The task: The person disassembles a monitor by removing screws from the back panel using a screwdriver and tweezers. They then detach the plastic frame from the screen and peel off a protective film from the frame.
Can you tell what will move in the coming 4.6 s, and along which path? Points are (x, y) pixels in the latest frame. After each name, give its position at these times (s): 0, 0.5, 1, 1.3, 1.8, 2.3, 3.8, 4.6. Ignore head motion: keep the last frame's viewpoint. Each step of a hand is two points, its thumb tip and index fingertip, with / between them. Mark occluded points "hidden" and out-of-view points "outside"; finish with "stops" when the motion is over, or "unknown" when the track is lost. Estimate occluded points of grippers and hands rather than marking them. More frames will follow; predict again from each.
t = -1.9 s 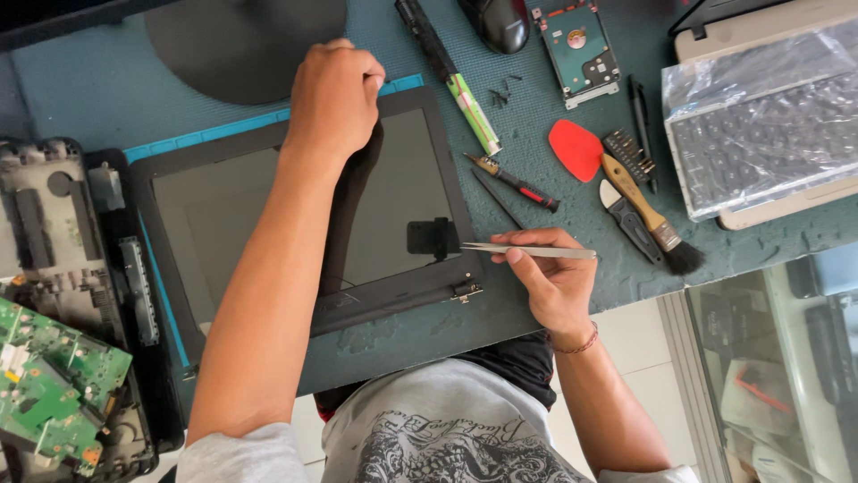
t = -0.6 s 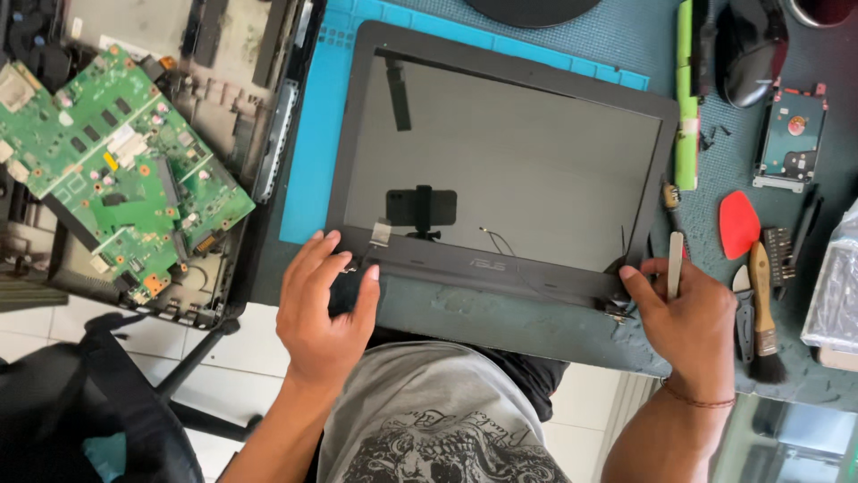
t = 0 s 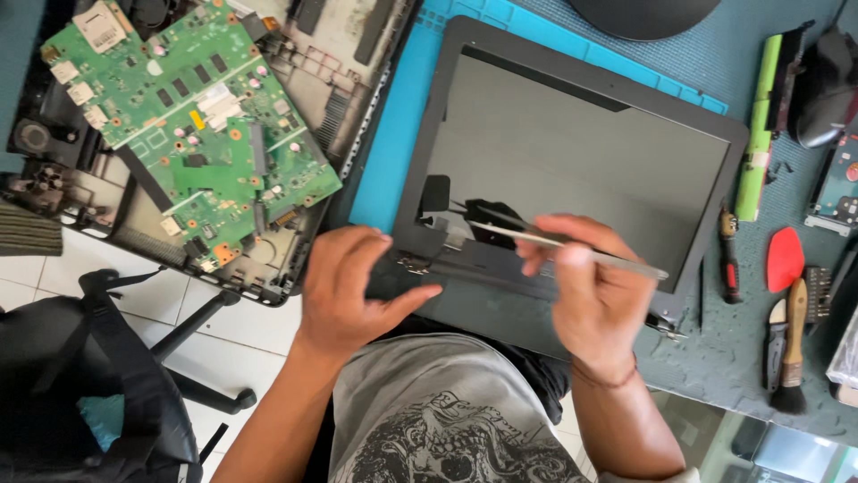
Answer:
metal tweezers: (574, 251) (511, 212) (492, 257) (486, 261) (500, 232) (475, 258) (472, 248) (474, 255)
left hand: (439, 295)/(387, 252) (414, 282)/(422, 283) (420, 284)/(416, 281) (441, 299)/(396, 277) (426, 285)/(431, 288) (410, 315)/(415, 303) (400, 279)/(394, 288) (399, 275)/(394, 287)
right hand: (571, 250)/(545, 232) (489, 219)/(484, 205) (463, 268)/(460, 256) (465, 274)/(455, 269) (480, 243)/(471, 235) (445, 266)/(443, 261) (442, 255)/(426, 258) (444, 262)/(424, 260)

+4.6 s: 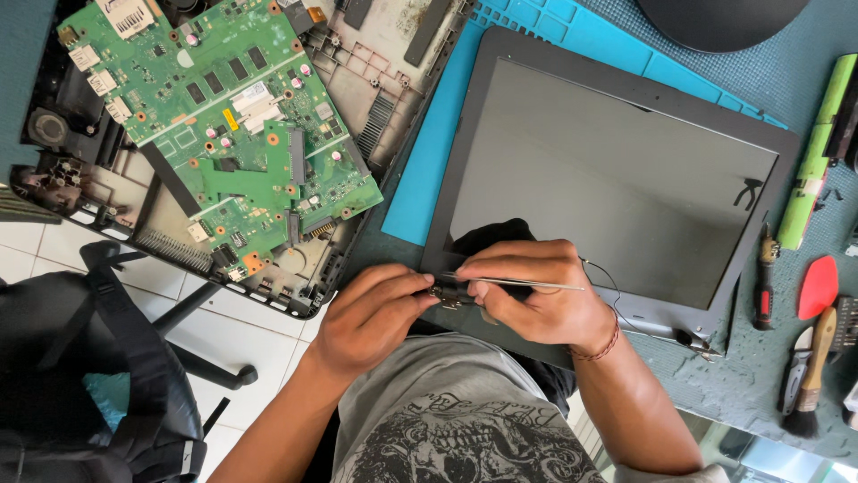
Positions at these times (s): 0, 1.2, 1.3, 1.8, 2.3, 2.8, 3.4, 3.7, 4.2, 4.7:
metal tweezers: (516, 282) (514, 269) (513, 275) (516, 273) (514, 271) (513, 266) (521, 256) (513, 263) stops

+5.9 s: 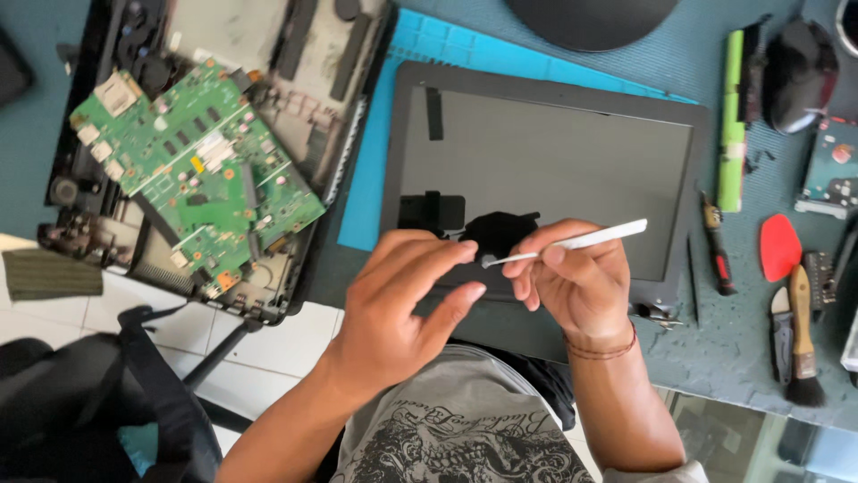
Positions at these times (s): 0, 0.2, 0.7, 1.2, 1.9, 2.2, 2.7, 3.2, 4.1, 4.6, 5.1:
metal tweezers: (568, 244) (713, 266) outside outside outside (831, 292) (817, 312) (841, 298) stops
red and black screwdriver: (717, 246) (717, 246) (717, 246) (717, 246) (717, 246) (717, 246) (717, 246) (718, 238) (754, 327) (731, 326) (723, 322)
small round black screw cover: (488, 260) (563, 273) hidden hidden hidden hidden hidden hidden hidden hidden hidden
left hand: (480, 289)/(479, 256) (568, 282)/(579, 272) (666, 152)/(667, 149) (649, 93)/(660, 92) (674, 99)/(677, 105) (652, 242)/(649, 244) (643, 387)/(600, 376) (687, 397)/(670, 386) (646, 325)/(660, 313) stops
right hand: (553, 261)/(526, 255) (617, 279)/(591, 271) (780, 320)/(753, 290) (741, 303)/(725, 284) (764, 330)/(753, 336) (702, 311)/(710, 308) (689, 309)/(700, 309) (732, 270)/(748, 258) (777, 337)/(826, 320) (753, 337)/(766, 317) (746, 339)/(754, 323)

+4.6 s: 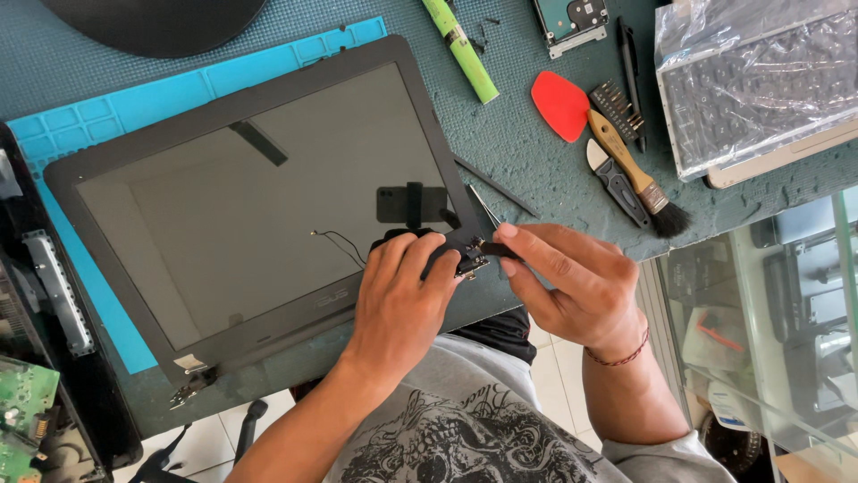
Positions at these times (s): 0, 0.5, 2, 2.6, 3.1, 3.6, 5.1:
red and black screwdriver: (504, 250) (492, 251) (473, 255) (483, 249) (493, 248) (491, 244) (498, 253)
left hand: (457, 274)/(455, 263) (458, 274)/(455, 262) (452, 271)/(449, 269) (452, 271)/(448, 272) (467, 287)/(450, 287) (472, 312)/(453, 310) (455, 277)/(451, 275)
right hand: (511, 259)/(500, 239) (502, 267)/(490, 252) (475, 265)/(506, 276) (468, 278)/(499, 258) (483, 263)/(491, 250) (495, 248)/(488, 242) (502, 259)/(497, 254)

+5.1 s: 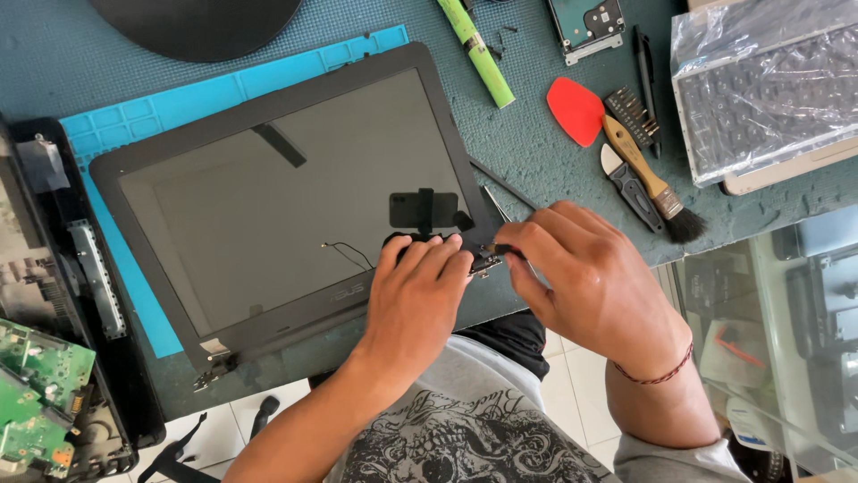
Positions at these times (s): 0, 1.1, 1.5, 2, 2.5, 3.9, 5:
red and black screwdriver: (507, 250) (502, 246) (501, 248) (495, 245) (503, 245) (518, 250) (533, 237)
left hand: (466, 276)/(461, 273) (464, 271)/(469, 259) (468, 271)/(468, 262) (461, 272)/(469, 260) (466, 276)/(465, 261) (460, 272)/(467, 253) (456, 252)/(457, 264)
right hand: (511, 256)/(506, 251) (474, 274)/(510, 243) (486, 269)/(504, 246) (495, 256)/(498, 244) (497, 248)/(513, 245) (516, 257)/(512, 249) (528, 250)/(523, 236)

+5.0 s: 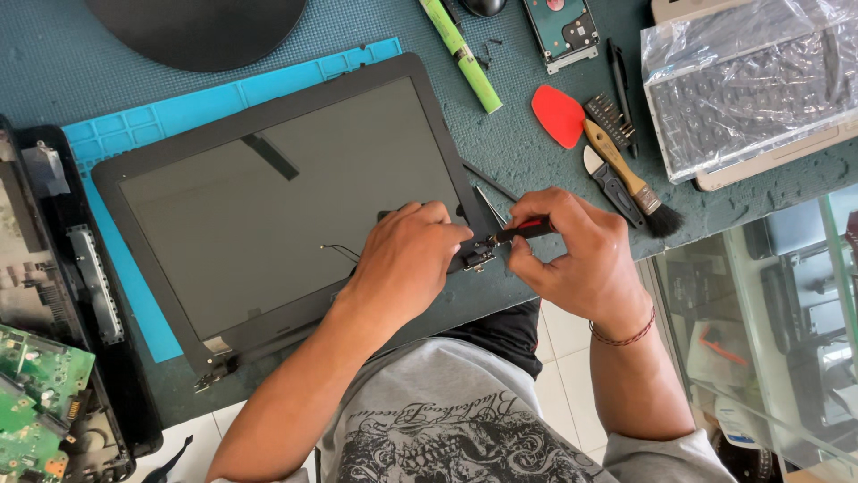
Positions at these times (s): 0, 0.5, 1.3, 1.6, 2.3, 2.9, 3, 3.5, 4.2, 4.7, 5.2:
red and black screwdriver: (527, 228) (503, 237) (507, 233) (523, 224) (522, 227) (526, 228) (521, 229) (511, 229) (476, 239) (497, 232) (503, 226)
left hand: (454, 248)/(455, 261) (456, 254)/(460, 248) (455, 256)/(465, 238) (458, 256)/(459, 249) (464, 245)/(467, 257) (441, 230)/(464, 235) (465, 235)/(472, 237) (461, 254)/(472, 249) (461, 258)/(457, 259) stops
right hand: (523, 242)/(518, 227) (493, 245)/(495, 232) (503, 239)/(506, 233) (525, 225)/(528, 219) (523, 228)/(525, 220) (528, 231)/(529, 221) (523, 230)/(523, 223) (508, 233)/(509, 225) (475, 248)/(490, 242) (494, 238)/(496, 231) (507, 232)/(499, 222)

